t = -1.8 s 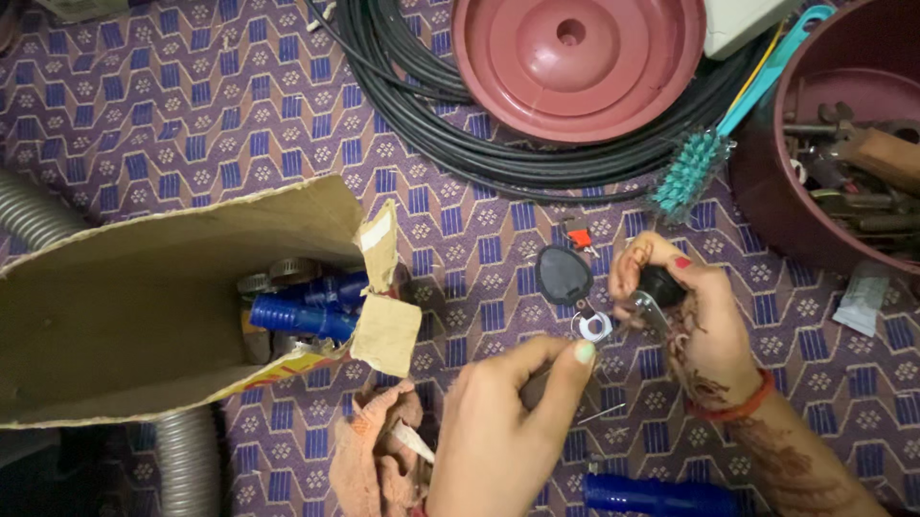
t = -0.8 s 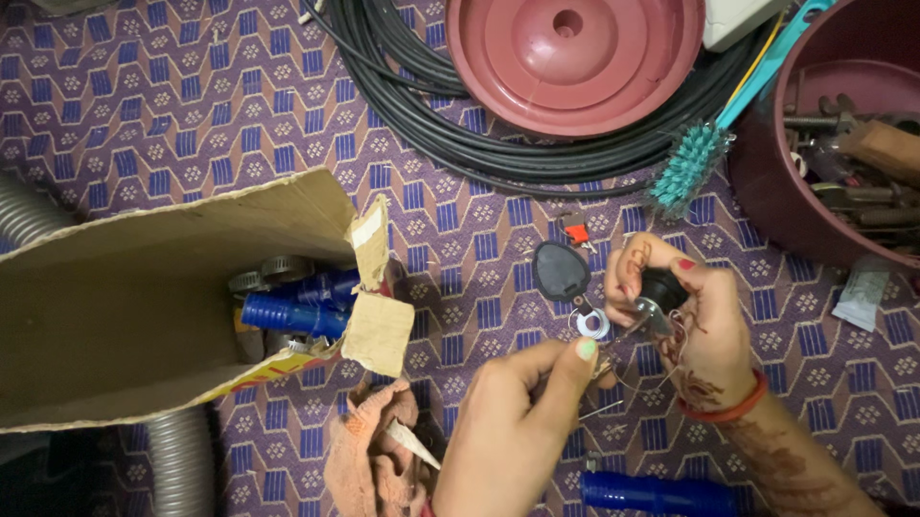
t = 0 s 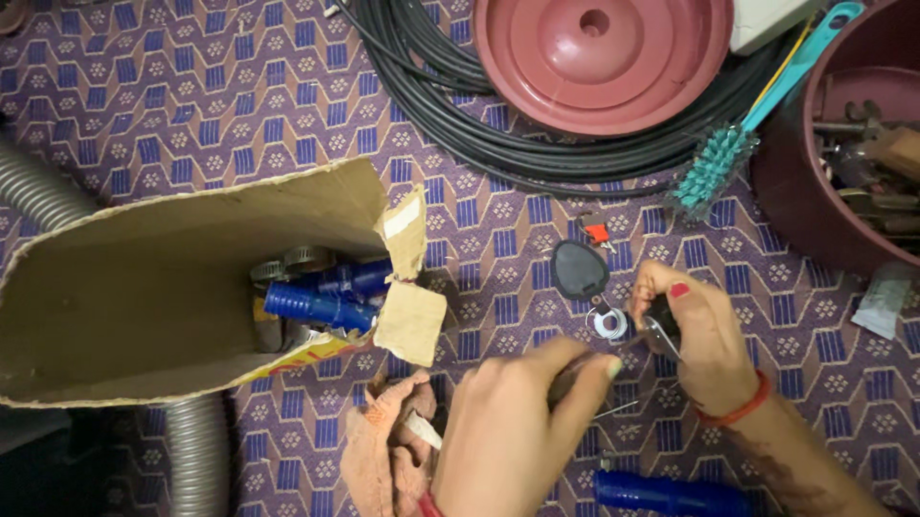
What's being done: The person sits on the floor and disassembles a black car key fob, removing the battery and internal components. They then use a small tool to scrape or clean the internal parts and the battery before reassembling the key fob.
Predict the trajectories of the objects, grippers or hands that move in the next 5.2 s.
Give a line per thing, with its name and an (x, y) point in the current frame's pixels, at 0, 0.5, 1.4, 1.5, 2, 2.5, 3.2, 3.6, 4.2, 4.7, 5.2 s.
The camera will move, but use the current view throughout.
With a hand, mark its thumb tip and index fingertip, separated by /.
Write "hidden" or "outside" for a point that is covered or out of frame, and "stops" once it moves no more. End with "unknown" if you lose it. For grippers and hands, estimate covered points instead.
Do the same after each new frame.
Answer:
black and silver lock with keys: (660, 322) (652, 319) (684, 292) (681, 297) (674, 305) (666, 306) (667, 308) (659, 325) (643, 324) (644, 276) (647, 358)
left hand: (607, 365)/(586, 361) (614, 370)/(583, 348) (631, 361)/(612, 339) (627, 361)/(608, 356) (632, 366)/(625, 384) (630, 367)/(622, 388) (634, 369)/(624, 389) (638, 383)/(620, 387) (600, 401)/(617, 361) (561, 348)/(534, 314) (645, 406)/(633, 326)
right hand: (680, 280)/(644, 311) (667, 275)/(638, 318) (710, 263)/(670, 293) (710, 266)/(669, 295) (682, 245)/(661, 300) (674, 254)/(652, 301) (673, 259)/(655, 304) (671, 276)/(647, 318) (654, 273)/(631, 313) (654, 248)/(631, 266) (665, 312)/(614, 275)

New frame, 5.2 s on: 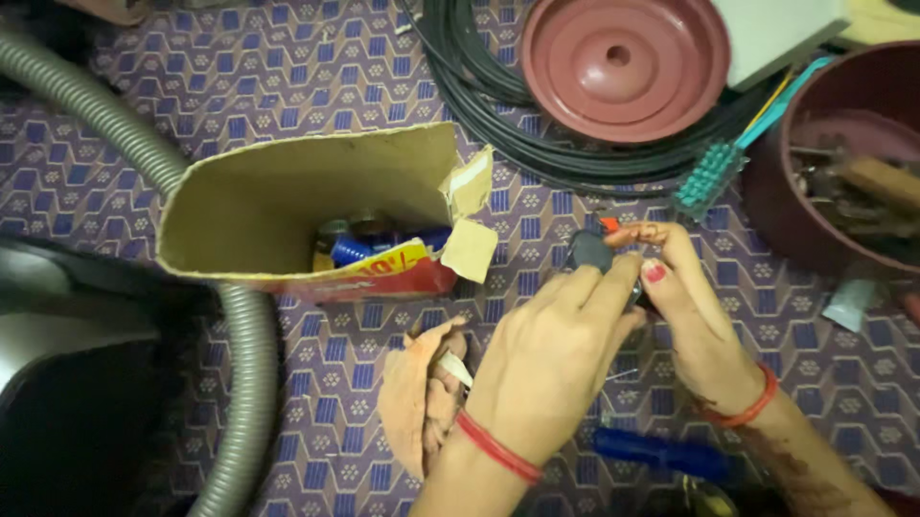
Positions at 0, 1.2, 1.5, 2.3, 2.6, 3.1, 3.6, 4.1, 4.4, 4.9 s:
black and silver lock with keys: (640, 293) (464, 416) stops
black and yellow oval key fob: (589, 250) (589, 250) (574, 268) outside outside outside outside hidden hidden hidden
peach cleaning cloth: (423, 395) (423, 395) (392, 353) outside outside outside outside outside outside outside
left hand: (637, 325)/(632, 264) (485, 402)/(452, 350) (435, 372)/(422, 337) outside (595, 478)/(603, 455) outside outside outside outside outside
right hand: (653, 268)/(617, 246) (608, 316)/(622, 274) (577, 285)/(588, 247) outside outside outside outside/(758, 510) outside/(769, 427) outside/(795, 441) (742, 485)/(667, 455)

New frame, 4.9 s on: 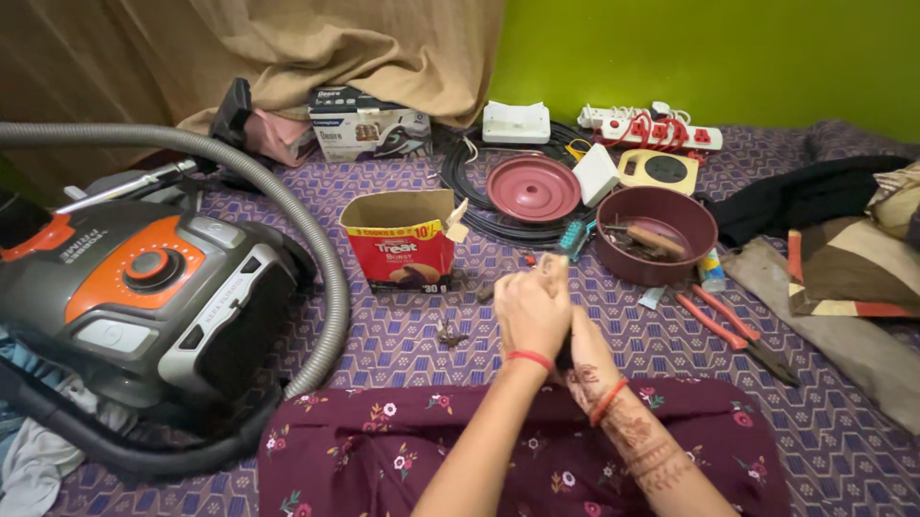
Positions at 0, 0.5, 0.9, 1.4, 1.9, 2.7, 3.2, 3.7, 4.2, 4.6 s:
black and silver lock with keys: (450, 336) (450, 331) (450, 327) (450, 322) (516, 282) (591, 289) (573, 283) (557, 279) (543, 276) hidden
black and yellow oval key fob: hidden (535, 304) (413, 204) hidden hidden hidden hidden hidden hidden hidden
peach cleaning cloth: (552, 273) (483, 341) (423, 331) (361, 321) (478, 253) (578, 261) (563, 225) (484, 307) (539, 291) (553, 307)
left hand: (564, 262)/(554, 281) (444, 257)/(456, 276) (344, 300)/(367, 303) (306, 293)/(325, 303) (491, 261)/(495, 256) (578, 280)/(564, 248) (560, 248)/(548, 217) (564, 246)/(544, 269) (516, 219)/(533, 230) (548, 233)/(542, 248)
right hand: (574, 302)/(548, 304) (532, 269)/(522, 300) (416, 165)/(422, 167) (450, 334)/(455, 321) (521, 265)/(506, 257) (610, 261)/(566, 240) (582, 268)/(555, 251) (576, 277)/(543, 268) (549, 284)/(546, 274) (571, 264)/(573, 252)

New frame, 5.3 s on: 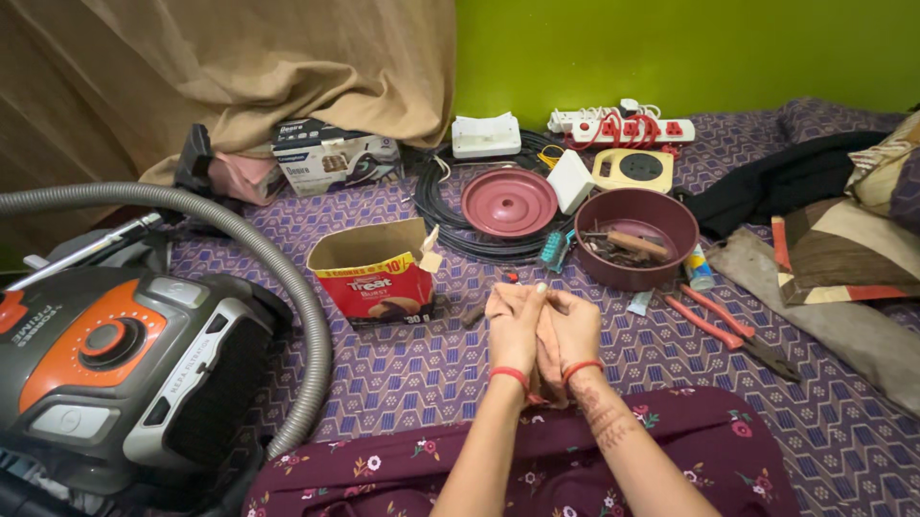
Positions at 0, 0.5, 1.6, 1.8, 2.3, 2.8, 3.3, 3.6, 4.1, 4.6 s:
peach cleaning cloth: (540, 342) (519, 331) (449, 305) (399, 367) (395, 366) (415, 360) (426, 344) (411, 343) (426, 352) (441, 365)
thin metal pin: (521, 351) (521, 351) (521, 351) (521, 351) (521, 351) (485, 347) (446, 344) (430, 350) (437, 328) (452, 343)
left hand: (539, 291)/(520, 289) (497, 280)/(510, 305) (470, 303)/(469, 303) (391, 321)/(409, 344) (357, 340)/(381, 348) (420, 350)/(425, 346) (437, 342)/(444, 343) (414, 337)/(428, 338) (430, 342)/(442, 346) (448, 347)/(457, 347)
right hand: (538, 301)/(538, 295) (564, 279)/(568, 274) (515, 277)/(515, 289) (478, 222)/(483, 224) (478, 247)/(485, 250) (511, 335)/(512, 329) (449, 348)/(457, 328) (438, 356)/(449, 336) (439, 334)/(439, 321) (457, 344)/(457, 334)

